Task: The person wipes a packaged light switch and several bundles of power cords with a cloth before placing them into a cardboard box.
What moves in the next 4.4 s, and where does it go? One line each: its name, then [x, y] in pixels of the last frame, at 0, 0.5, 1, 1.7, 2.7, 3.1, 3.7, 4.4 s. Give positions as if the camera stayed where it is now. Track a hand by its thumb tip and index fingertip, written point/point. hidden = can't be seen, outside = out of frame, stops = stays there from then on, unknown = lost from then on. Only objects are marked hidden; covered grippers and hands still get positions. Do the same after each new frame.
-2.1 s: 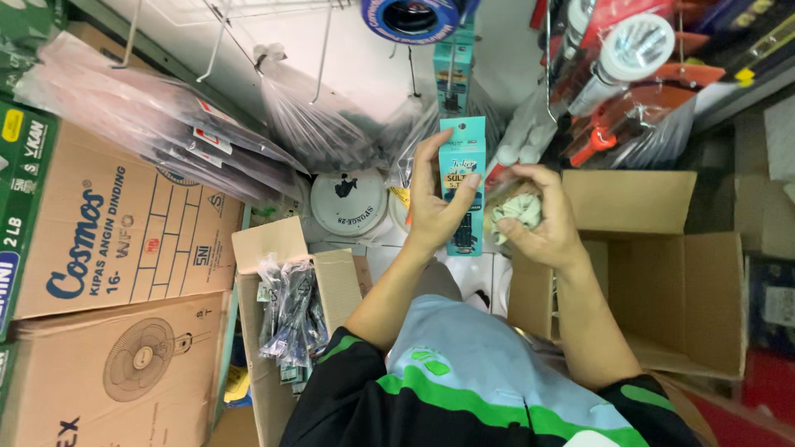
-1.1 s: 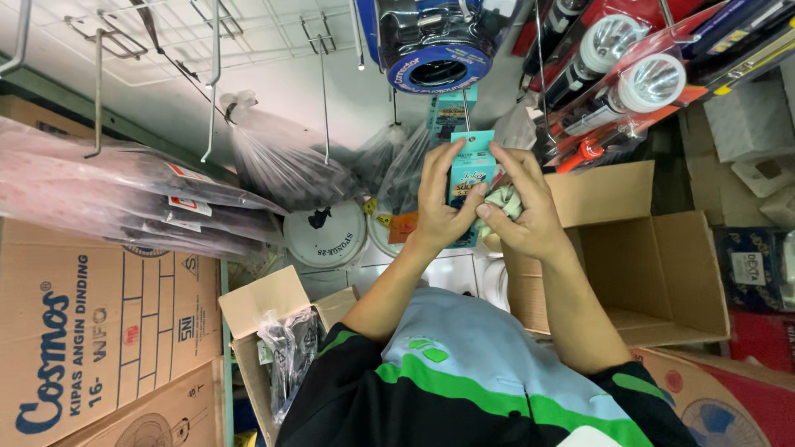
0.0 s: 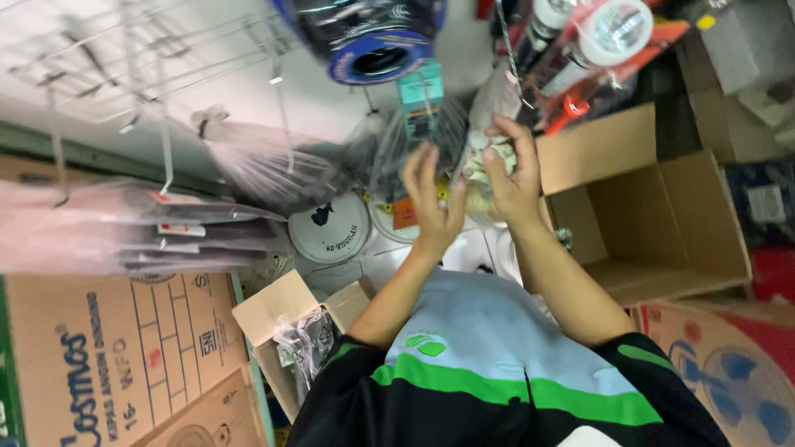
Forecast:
pale green cloth: [492, 161] [582, 202] [619, 249] [580, 270] [577, 273] hidden hidden [578, 270]
bunch of white power cords: hidden [568, 257] [568, 257] [568, 257] [563, 257] [568, 246] [552, 257] [559, 250]
left hand: [463, 182]/[434, 146] [567, 198]/[571, 181] [634, 239]/[646, 226] [632, 235]/[637, 228] [639, 229]/[644, 223] [639, 226]/[642, 220] [645, 227]/[650, 221] [637, 225]/[640, 222]
right hand: [488, 151]/[497, 117] [595, 224]/[590, 197] [649, 239]/[634, 241] [589, 259]/[591, 260] [590, 254]/[589, 263] [587, 248]/[597, 255] [572, 255]/[573, 256] [575, 257]/[573, 252]

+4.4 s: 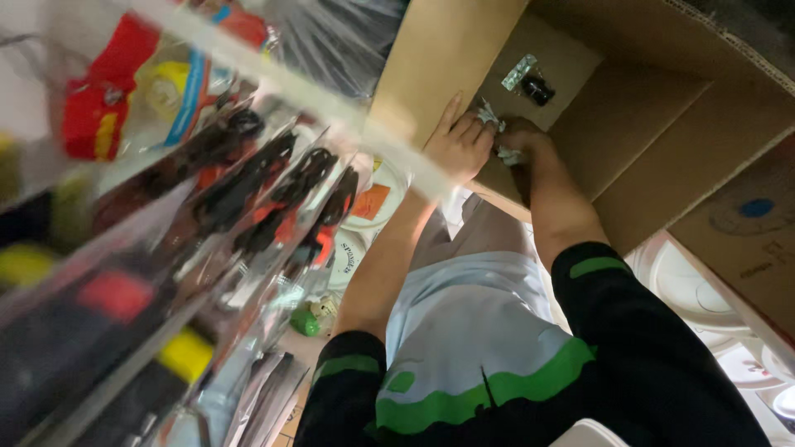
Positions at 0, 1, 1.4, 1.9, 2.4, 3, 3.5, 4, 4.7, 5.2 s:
pale green cloth: [509, 151] [466, 153] [438, 154] [445, 131] [458, 128] [446, 161] [465, 179] [469, 182] [486, 191] [469, 248]
bunch of white power cords: [489, 118] [438, 83] [431, 71] [430, 53] [431, 54] [424, 93] [443, 121] [443, 129] [466, 137] [444, 158]
single bundled white power cord: hidden [427, 71] [420, 53] [417, 34] [422, 31] [428, 127] stops
left hand: [484, 139]/[489, 124] [428, 124]/[415, 112] [424, 123]/[415, 117] [419, 110]/[415, 116] [407, 119]/[402, 110] [412, 144]/[408, 128] [433, 163]/[426, 149] [436, 166]/[429, 159] [412, 176]/[405, 169] [448, 188]/[448, 171]
right hand: [493, 144]/[494, 128] [430, 130]/[443, 95] [424, 117]/[430, 82] [422, 94]/[430, 55] [434, 95]/[436, 69] [420, 131]/[418, 107] [447, 155]/[456, 127] [455, 155]/[458, 137] [476, 159]/[476, 145] [461, 218]/[448, 198]

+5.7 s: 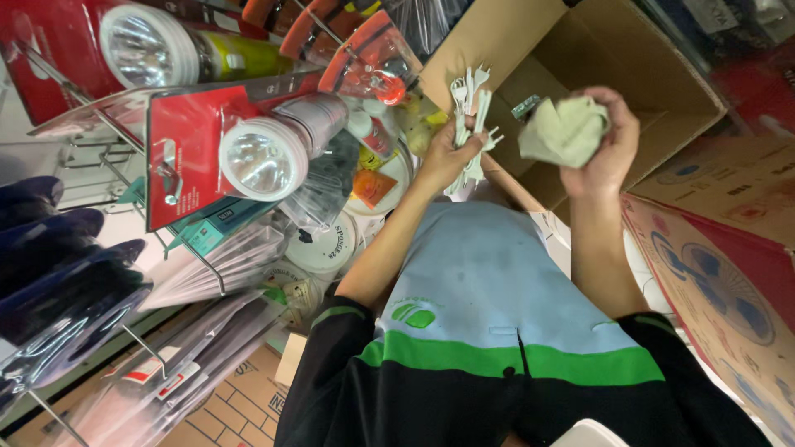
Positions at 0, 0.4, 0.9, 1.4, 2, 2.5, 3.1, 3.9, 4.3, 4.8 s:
pale green cloth: [563, 130] [480, 163] [563, 131] [525, 160] [546, 175] [569, 172] [534, 197] [545, 166] [549, 165] [559, 169]
bunch of white power cords: [472, 143] [458, 170] [481, 191] [497, 213] [497, 228] [482, 212] [491, 207] [462, 199] [457, 185] [515, 179]
left hand: [482, 136]/[480, 129] [473, 182]/[478, 157] [492, 197]/[490, 189] [504, 219]/[498, 204] [507, 223]/[509, 219] [482, 197]/[487, 196] [484, 192]/[492, 188] [467, 180]/[471, 170] [469, 185]/[466, 175] [507, 191]/[502, 180]
right hand: [619, 109]/[591, 100] [475, 165]/[474, 145] [593, 115]/[577, 102] [528, 149]/[531, 133] [552, 159]/[548, 148] [556, 174]/[550, 158] [529, 197]/[526, 179] [536, 167]/[538, 150] [542, 164]/[546, 147] [555, 166]/[556, 151]

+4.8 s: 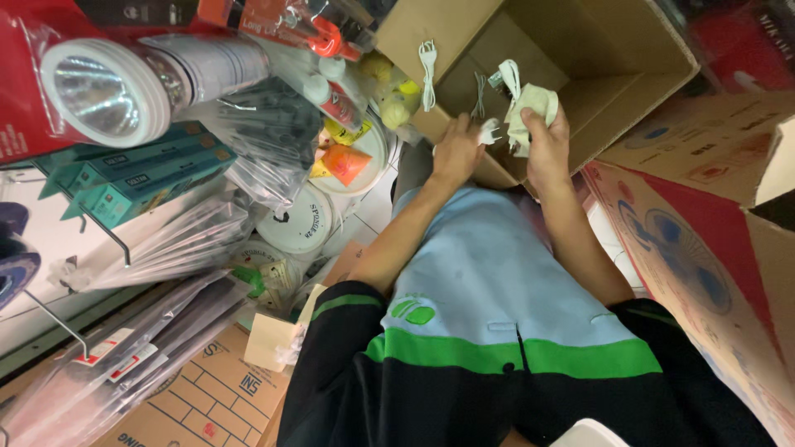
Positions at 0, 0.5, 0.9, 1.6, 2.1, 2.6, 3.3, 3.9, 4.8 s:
pale green cloth: [532, 115] [497, 132] [514, 119] [548, 91] [538, 71] [506, 101] [456, 128] [529, 96] [491, 112]
bunch of white power cords: [488, 132] [458, 117] [446, 115] [447, 115] [465, 128] [473, 160] [464, 165] [461, 141] [449, 146]
left hand: [480, 145]/[475, 133] [464, 109]/[463, 104] [448, 100]/[455, 105] [458, 120]/[464, 110] [474, 135]/[487, 128] [468, 151]/[497, 139] [482, 165]/[484, 150] [472, 139]/[471, 129] [469, 139]/[464, 118]
right hand: [526, 112]/[529, 96] [494, 125]/[484, 113] [511, 122]/[508, 102] [550, 89]/[546, 65] [550, 67]/[538, 47] [503, 114]/[502, 87] [460, 134]/[459, 110] [522, 113]/[517, 77] [493, 114]/[492, 87]

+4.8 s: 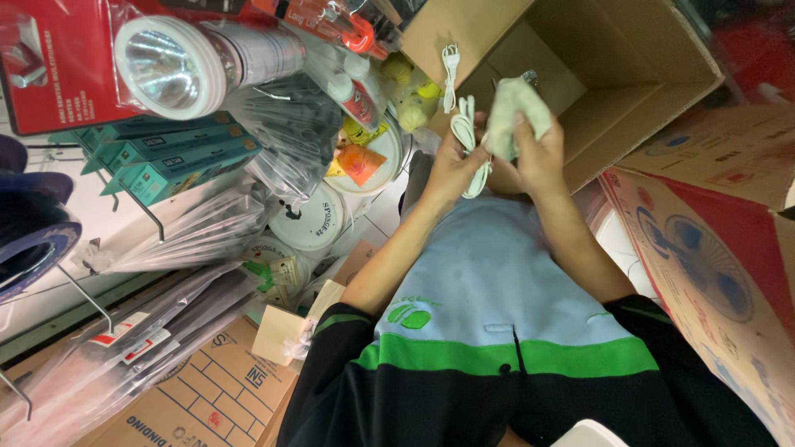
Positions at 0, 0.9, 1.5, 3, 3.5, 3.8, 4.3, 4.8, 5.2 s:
pale green cloth: [514, 115] [508, 159] [496, 165] [501, 160] [489, 147] [496, 162] [486, 168] [526, 141] [572, 110]
bunch of white power cords: [470, 147] [466, 124] [472, 126] [491, 114] [479, 115] [478, 109] [485, 115] [504, 112] [475, 123]
left hand: [490, 141]/[486, 120] [477, 143]/[474, 117] [475, 136]/[477, 118] [487, 126]/[489, 109] [480, 123]/[486, 109] [482, 123]/[481, 104] [483, 130]/[483, 125] [504, 127]/[507, 110] [486, 128]/[494, 127]
right hand: [516, 118]/[517, 91] [516, 132]/[518, 141] [491, 136]/[491, 130] [496, 128]/[494, 128] [495, 129]/[494, 124] [501, 116]/[493, 127] [490, 128]/[488, 127] [521, 114]/[534, 84] [611, 116]/[613, 78]

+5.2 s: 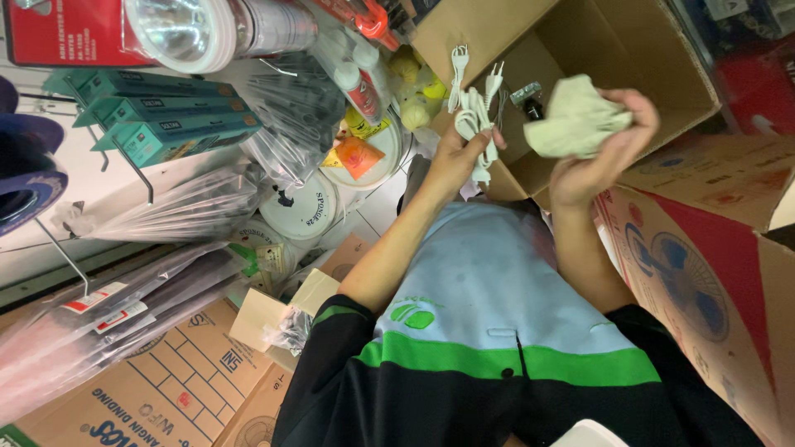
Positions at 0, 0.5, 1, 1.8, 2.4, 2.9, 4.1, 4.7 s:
pale green cloth: [575, 119] [566, 95] [512, 122] [551, 103] [509, 134] [533, 147] [353, 212] outside
bunch of white power cords: [477, 127] [502, 149] [496, 134] [511, 130] [484, 124] [473, 131] [258, 212] hidden
left hand: [488, 132]/[495, 132] [514, 165]/[514, 122] [506, 159]/[489, 90] [507, 155]/[493, 99] [484, 136]/[475, 99] [476, 138]/[468, 104] [289, 225]/[262, 215] unknown
right hand: [613, 127]/[617, 91] [578, 101]/[578, 79] [529, 127]/[527, 103] [556, 103]/[560, 83] [509, 148]/[512, 105] [541, 153]/[537, 120] [355, 198]/[355, 172] unknown

